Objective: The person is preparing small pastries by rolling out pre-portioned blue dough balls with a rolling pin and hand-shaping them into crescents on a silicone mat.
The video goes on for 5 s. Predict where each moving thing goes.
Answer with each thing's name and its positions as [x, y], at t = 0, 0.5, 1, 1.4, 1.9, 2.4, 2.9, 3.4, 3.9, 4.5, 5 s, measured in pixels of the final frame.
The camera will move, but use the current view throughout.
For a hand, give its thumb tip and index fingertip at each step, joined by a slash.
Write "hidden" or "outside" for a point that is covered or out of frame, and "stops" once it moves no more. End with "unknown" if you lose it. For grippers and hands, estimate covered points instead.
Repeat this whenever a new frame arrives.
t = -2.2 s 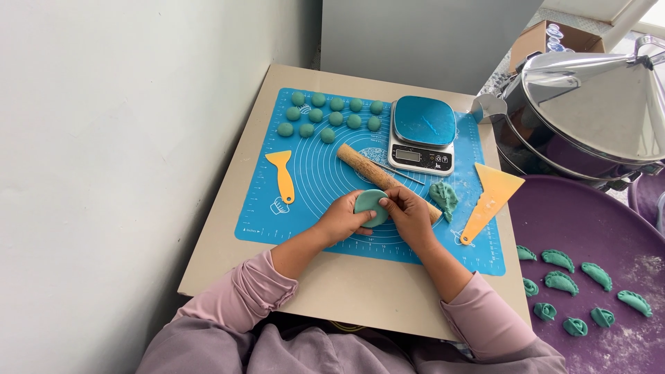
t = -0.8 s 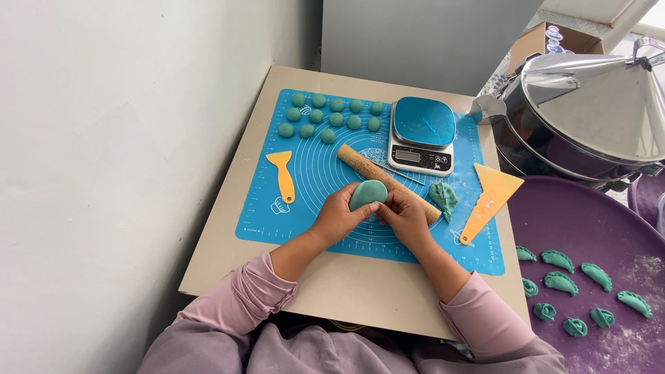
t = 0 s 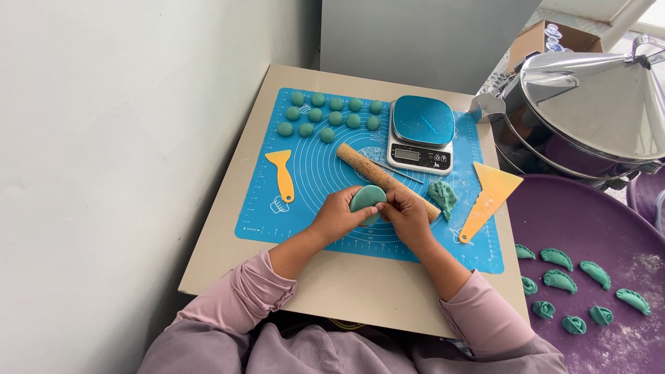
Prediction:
flat teal dough disc: [368, 201] [365, 201] [364, 198] [370, 214] [369, 214] [368, 208] [371, 193] [363, 198] [365, 206] stops
left hand: [374, 209]/[372, 193] [371, 201]/[368, 185] [367, 197]/[364, 184] [370, 202]/[374, 201] [369, 201]/[373, 204] [369, 196]/[372, 198] [355, 177]/[363, 199] [370, 197]/[375, 193] [368, 214]/[372, 198] [368, 209]/[370, 197] [365, 208]/[366, 197]
right hand: [376, 203]/[379, 206] [392, 192]/[384, 180] [377, 199]/[377, 194] [379, 195]/[376, 192] [380, 199]/[378, 200] [381, 199]/[379, 202] [390, 192]/[386, 190] [379, 197]/[380, 174] [377, 201]/[380, 197] stops

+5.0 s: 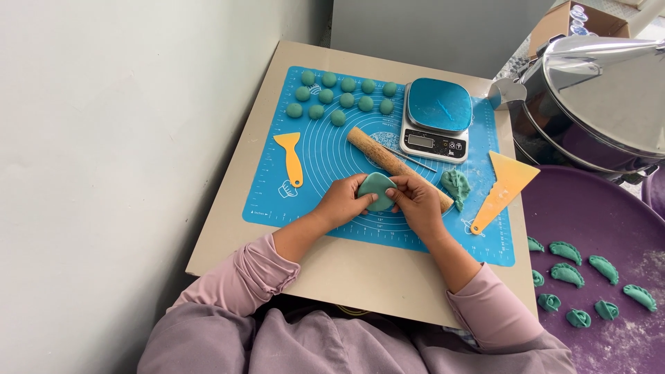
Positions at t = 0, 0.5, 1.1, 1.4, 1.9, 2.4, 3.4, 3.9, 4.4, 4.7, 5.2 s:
wooden rolling pin: [398, 168] [398, 168] [399, 167] [371, 198] [372, 201] [373, 194] [373, 191] [371, 205] [374, 190] [373, 190] [407, 143]
left hand: [375, 195]/[377, 184] [367, 184]/[372, 181] [365, 177]/[369, 159] [359, 164]/[355, 144] [362, 181]/[350, 163] [365, 175]/[354, 146] [368, 175]/[353, 143] [368, 209]/[359, 171] [372, 179]/[356, 141] [369, 176]/[364, 141] [380, 195]/[383, 176]
right hand: [386, 189]/[386, 182] [387, 188]/[384, 176] [403, 182]/[411, 164] [376, 208]/[377, 189] [382, 196]/[387, 175] [381, 180]/[383, 157] [379, 174]/[387, 148] [379, 211]/[385, 178] [381, 177]/[387, 150] [376, 200]/[381, 181] [411, 171]/[421, 150]

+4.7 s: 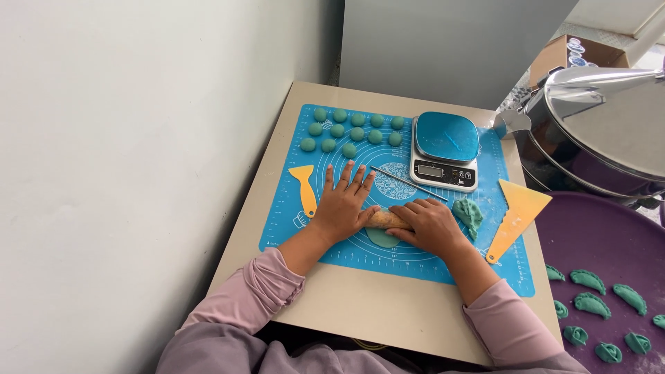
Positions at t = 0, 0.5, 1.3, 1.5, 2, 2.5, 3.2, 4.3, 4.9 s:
flat teal dough disc: [382, 234] [388, 232] [389, 232] [393, 233] [389, 235] [384, 222] [382, 219] [376, 222] [376, 222]
wooden rolling pin: [384, 220] [415, 174] [476, 158] [504, 168] [489, 172] stops
left hand: [380, 206]/[374, 173] [391, 225]/[394, 207] [393, 218]/[391, 216] [393, 221]/[398, 213] [387, 226]/[393, 224] [378, 216]/[377, 207] [373, 205]/[380, 203] [372, 215]/[376, 206] [372, 211]/[377, 203]
right hand: [387, 230]/[391, 210] [421, 200]/[429, 180] [475, 184]/[488, 165] [498, 187]/[512, 171] [484, 188]/[503, 172] [390, 216]/[389, 210] [399, 208]/[395, 203] [458, 214]/[468, 197] [466, 200]/[467, 194]

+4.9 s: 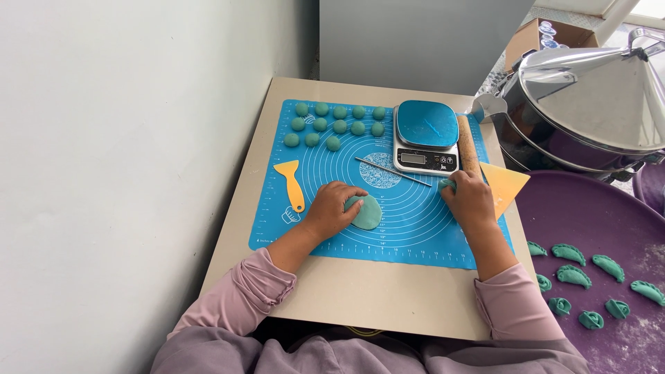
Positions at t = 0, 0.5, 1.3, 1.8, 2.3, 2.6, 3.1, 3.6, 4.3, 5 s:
left hand: [360, 201]/[365, 193] [360, 200]/[365, 192] [359, 199]/[365, 191] [359, 198]/[364, 190] [357, 196]/[363, 188] [356, 196]/[362, 188] [355, 196]/[362, 187] [342, 183]/[348, 173] [350, 194]/[355, 185] [350, 193]/[355, 185]
right hand: [451, 184]/[451, 179] [451, 177]/[442, 173] [441, 185]/[446, 180] [447, 186]/[445, 183] [457, 191]/[449, 184] [449, 200]/[444, 196] [450, 200]/[460, 195] [450, 207]/[453, 205] [441, 192]/[451, 195] [447, 193]/[446, 189]

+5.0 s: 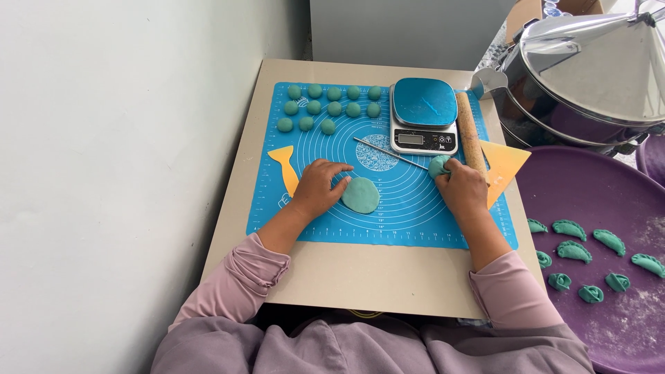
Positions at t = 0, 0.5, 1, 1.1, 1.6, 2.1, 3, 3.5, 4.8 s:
left hand: [346, 177]/[351, 168] [346, 176]/[350, 168] [343, 173]/[348, 165] [343, 173]/[348, 165] [347, 167]/[355, 161] [356, 176]/[365, 157] [350, 185]/[364, 158] [349, 188]/[373, 154] [375, 186]/[371, 158]
right hand: [445, 173]/[445, 169] [454, 179]/[451, 171] [452, 184]/[452, 177] [459, 184]/[457, 167] [424, 173]/[431, 197] [389, 174]/[382, 138] [392, 231]/[373, 147] [375, 236]/[370, 159] [362, 188]/[361, 176]

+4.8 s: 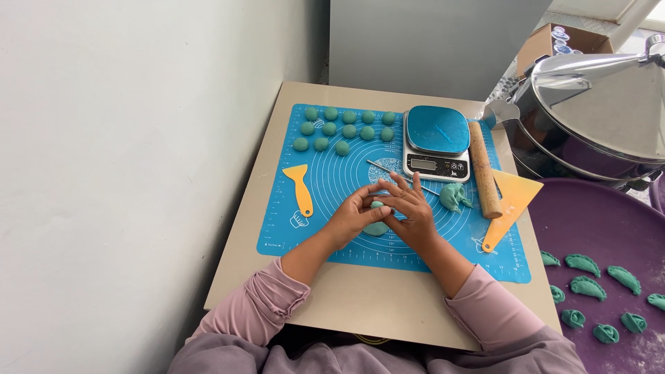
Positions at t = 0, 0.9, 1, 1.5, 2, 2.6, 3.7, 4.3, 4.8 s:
small teal dough piece: [376, 207] [378, 209] [378, 208] [366, 198] [365, 196] [367, 199] [367, 197] [379, 212] [379, 212]
left hand: [387, 210]/[383, 182] [377, 205]/[378, 186] [372, 198]/[380, 190] [369, 197]/[372, 196] [365, 198]/[373, 190] [366, 200]/[375, 193] [365, 197]/[372, 186] [374, 207]/[384, 201] [385, 217]/[389, 209]
right hand: [373, 211]/[373, 199] [374, 210]/[374, 201] [374, 209]/[373, 203] [442, 190]/[448, 183] [465, 203]/[464, 193] [460, 201]/[456, 191] [464, 190]/[463, 179] [384, 221]/[381, 219] [384, 217]/[386, 209]

